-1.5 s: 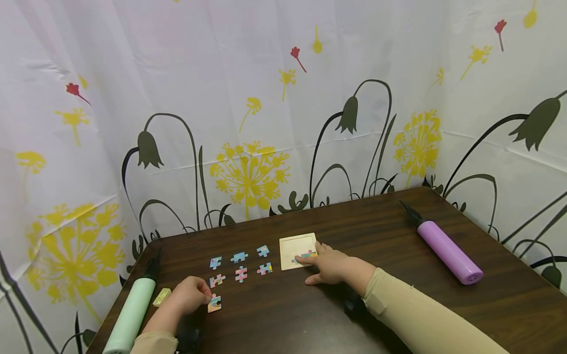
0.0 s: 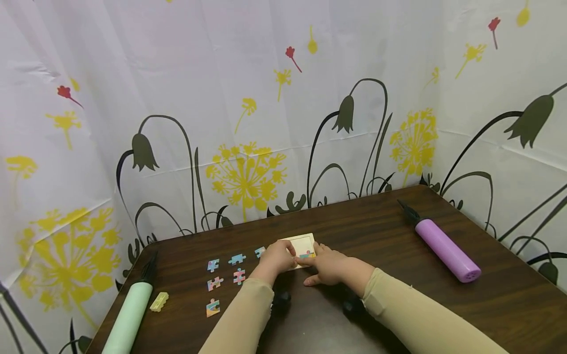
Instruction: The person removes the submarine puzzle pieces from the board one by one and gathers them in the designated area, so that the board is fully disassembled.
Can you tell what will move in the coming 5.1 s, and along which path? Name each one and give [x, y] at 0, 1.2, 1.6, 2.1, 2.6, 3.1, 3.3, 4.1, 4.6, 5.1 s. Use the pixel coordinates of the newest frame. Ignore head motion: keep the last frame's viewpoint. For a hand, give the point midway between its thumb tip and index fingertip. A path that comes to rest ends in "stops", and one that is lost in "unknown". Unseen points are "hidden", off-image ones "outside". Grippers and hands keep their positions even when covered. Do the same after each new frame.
turquoise puzzle piece with orange edge: [303, 258] [299, 260] [299, 260] [299, 259] [286, 256] [261, 264] [257, 273] [243, 298] stops
left hand: [282, 258] [282, 259] [283, 259] [282, 256] [270, 251] [247, 260] [242, 267] [227, 292] [228, 286] [275, 261]

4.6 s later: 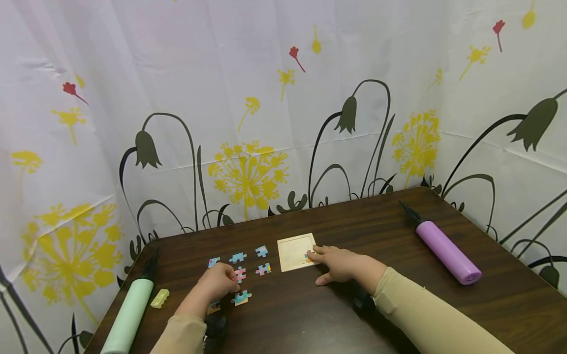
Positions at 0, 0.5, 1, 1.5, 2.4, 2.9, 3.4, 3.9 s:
orange and blue corner puzzle piece: [310, 257] [310, 257] [311, 256] [311, 256] [295, 251] [267, 273] [266, 290] hidden
left hand: [228, 284] [276, 260] [295, 256] [295, 257] [279, 249] [251, 269] [249, 285] unknown

